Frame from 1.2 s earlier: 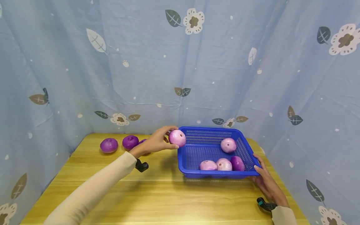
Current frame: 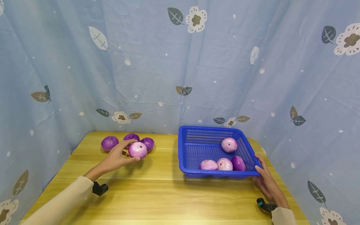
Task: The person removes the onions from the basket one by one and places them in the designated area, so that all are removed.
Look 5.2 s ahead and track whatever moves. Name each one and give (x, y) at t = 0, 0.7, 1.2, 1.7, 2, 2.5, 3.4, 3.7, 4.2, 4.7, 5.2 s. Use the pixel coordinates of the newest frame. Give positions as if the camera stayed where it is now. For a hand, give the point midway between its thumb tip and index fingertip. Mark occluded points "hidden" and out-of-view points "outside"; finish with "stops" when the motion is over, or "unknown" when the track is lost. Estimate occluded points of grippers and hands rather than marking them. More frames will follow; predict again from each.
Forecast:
pink-purple onion: (138, 150) (118, 157) (114, 158) stops
left hand: (136, 150) (116, 156) (113, 157) (113, 155) (110, 149) (128, 134) (183, 133) (195, 137) (210, 151) (209, 165) (211, 168)

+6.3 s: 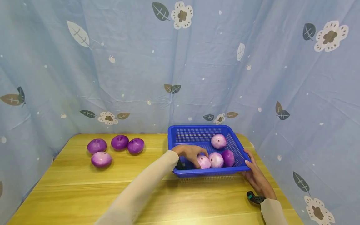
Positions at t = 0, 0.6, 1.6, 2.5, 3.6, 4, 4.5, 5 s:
pale pink onion: (202, 162) (203, 154) (184, 144) (164, 143) (128, 154) (119, 161) stops
left hand: (202, 165) (203, 157) (186, 146) (166, 144) (131, 155) (122, 161) (121, 161) (118, 159)

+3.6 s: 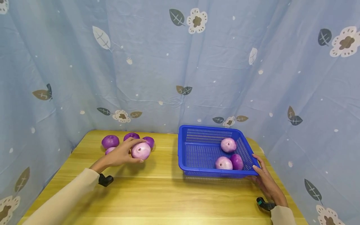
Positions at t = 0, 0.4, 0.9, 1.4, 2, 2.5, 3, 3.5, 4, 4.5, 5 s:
pale pink onion: (141, 151) (132, 156) stops
left hand: (142, 152) (134, 157) (133, 157) (130, 155) (137, 149) (156, 141) (177, 136) (193, 134) (208, 134) (217, 137) (223, 148)

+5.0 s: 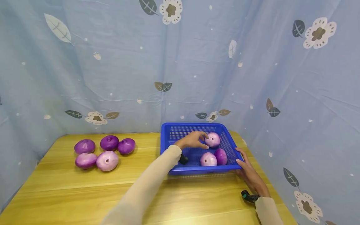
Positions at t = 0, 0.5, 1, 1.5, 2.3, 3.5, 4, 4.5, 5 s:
pale pink onion: (208, 160) (208, 160) (208, 160) (208, 161) (205, 152) (185, 142) (176, 140) (164, 142) (151, 147)
left hand: (206, 144) (207, 159) (208, 161) (207, 161) (205, 151) (185, 141) (176, 140) (164, 141) (150, 146)

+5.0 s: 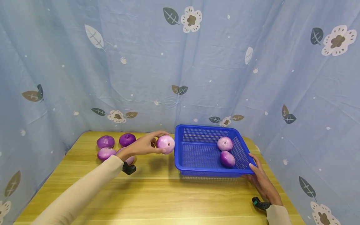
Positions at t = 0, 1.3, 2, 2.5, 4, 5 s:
pale pink onion: (165, 144) (143, 156) stops
left hand: (165, 144) (144, 156) (144, 152) (161, 141) (209, 133) (225, 154)

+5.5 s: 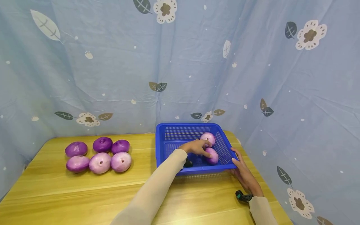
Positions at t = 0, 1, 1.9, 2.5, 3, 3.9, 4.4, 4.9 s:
purple onion with a pale end: (211, 156) (212, 157) (203, 144) (182, 138) (162, 139) (118, 152) (93, 160) (80, 173)
left hand: (210, 152) (213, 157) (203, 143) (182, 138) (161, 138) (116, 151) (90, 159) (79, 172)

